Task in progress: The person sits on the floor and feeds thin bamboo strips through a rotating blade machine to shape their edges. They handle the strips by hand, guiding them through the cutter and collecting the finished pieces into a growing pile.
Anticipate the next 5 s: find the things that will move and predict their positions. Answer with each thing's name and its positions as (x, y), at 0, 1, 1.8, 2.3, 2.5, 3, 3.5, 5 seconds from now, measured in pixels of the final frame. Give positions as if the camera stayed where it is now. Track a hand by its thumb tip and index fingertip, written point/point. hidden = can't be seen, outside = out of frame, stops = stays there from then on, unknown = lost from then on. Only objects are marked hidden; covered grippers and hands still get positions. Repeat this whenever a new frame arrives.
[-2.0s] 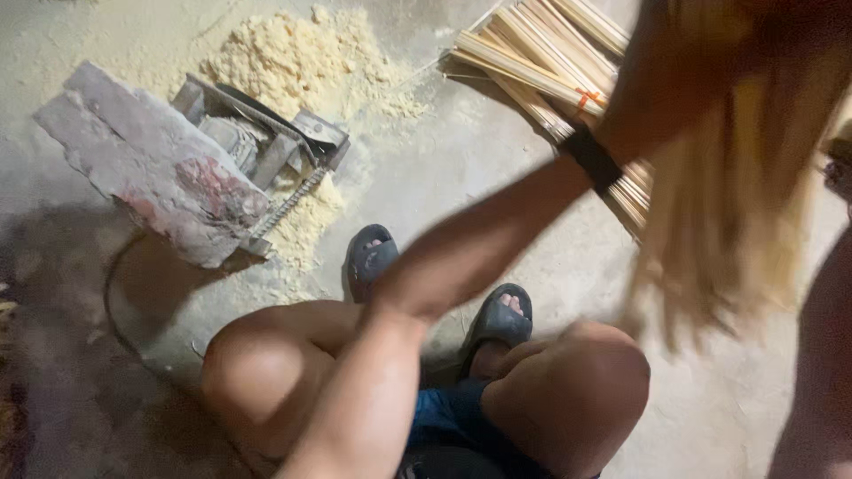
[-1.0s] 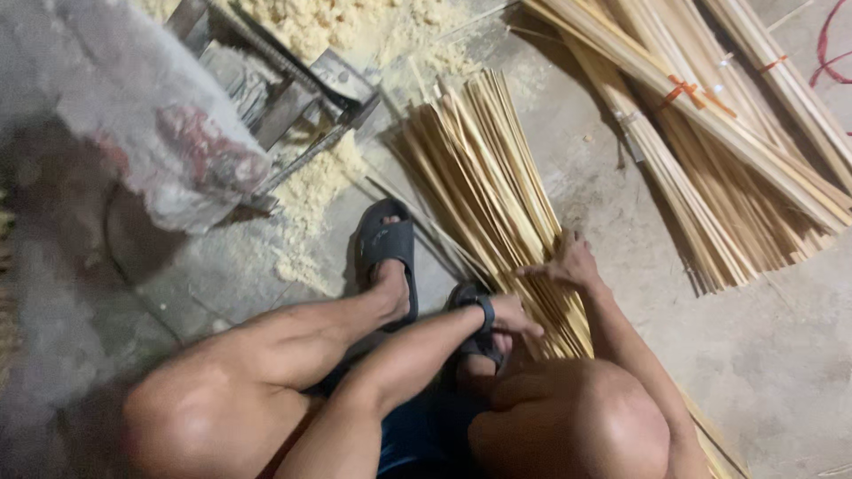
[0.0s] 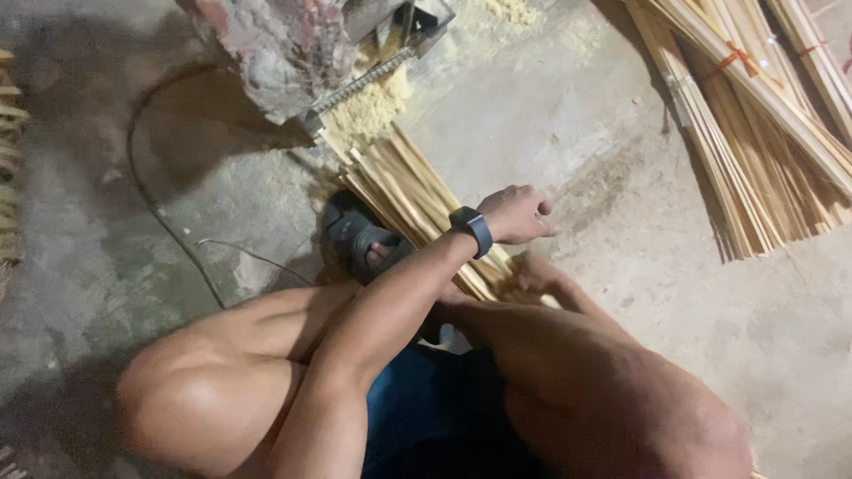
large bundle of bamboo strips: (473, 253) (441, 263) stops
small bundle of bamboo strips: hidden (533, 204) (682, 139) (693, 115) (603, 129) (511, 175) (487, 159) (500, 180)
left hand: (552, 232)/(540, 214) (501, 202)/(501, 175) (489, 257)/(485, 241) (573, 116)/(575, 94) (518, 71)/(509, 40) (487, 110)/(490, 83) (419, 70)/(470, 83) (447, 117)/(449, 115)
right hand: (494, 287)/(505, 273) (512, 214)/(510, 205) (659, 170)/(676, 156) (682, 144)/(705, 119) (618, 157)/(626, 152) (502, 223)/(537, 174) (486, 205)/(507, 158) (488, 136)/(486, 131)

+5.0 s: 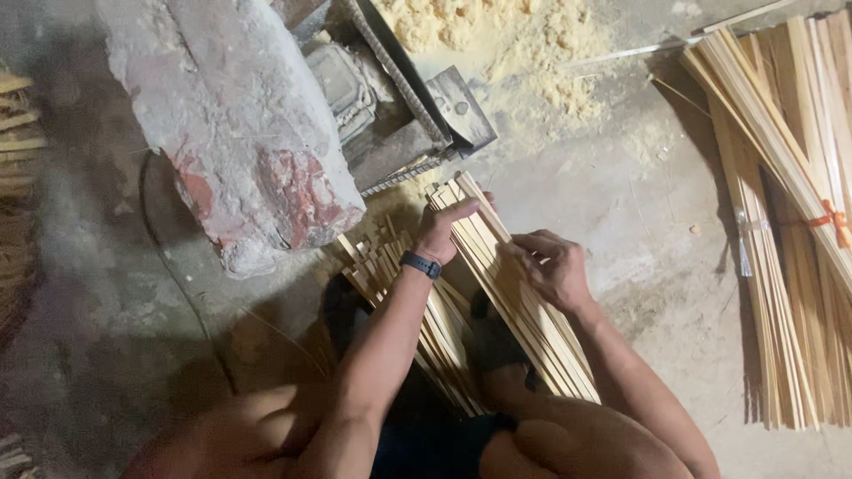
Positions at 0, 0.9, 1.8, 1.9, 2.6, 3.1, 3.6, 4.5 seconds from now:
single thin bamboo strip: hidden (479, 176) (511, 206) (502, 199) (517, 209) (527, 216) (520, 196) (517, 193)
right hand: (512, 247)/(512, 237) (490, 207)/(488, 180) (516, 216)/(511, 204) (509, 210)/(505, 196) (488, 202)/(483, 173) (521, 239)/(520, 212) (507, 207)/(503, 194) (516, 203)/(511, 188)

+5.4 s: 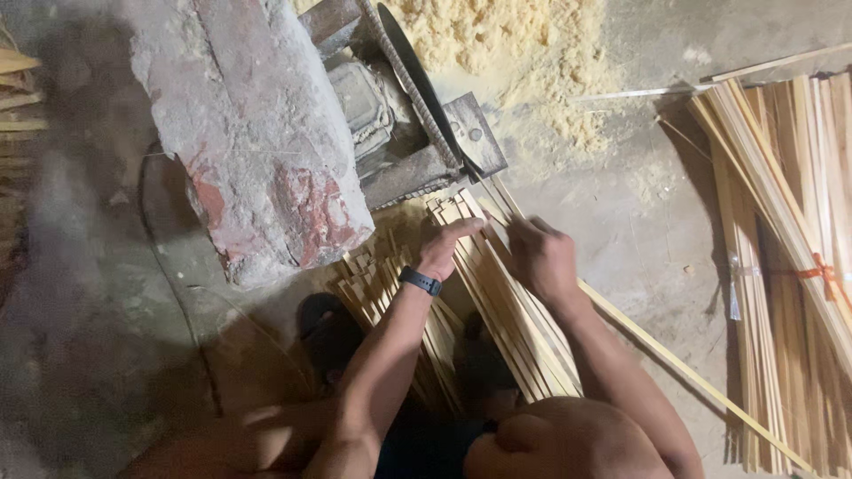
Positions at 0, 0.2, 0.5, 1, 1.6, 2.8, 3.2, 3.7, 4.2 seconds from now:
right hand: (504, 230)/(508, 220) (522, 259)/(525, 243) (523, 244)/(521, 233) (488, 219)/(490, 201) (501, 219)/(499, 207) (513, 234)/(508, 216) (481, 216)/(485, 192) (522, 270)/(525, 246) (488, 217)/(489, 200)

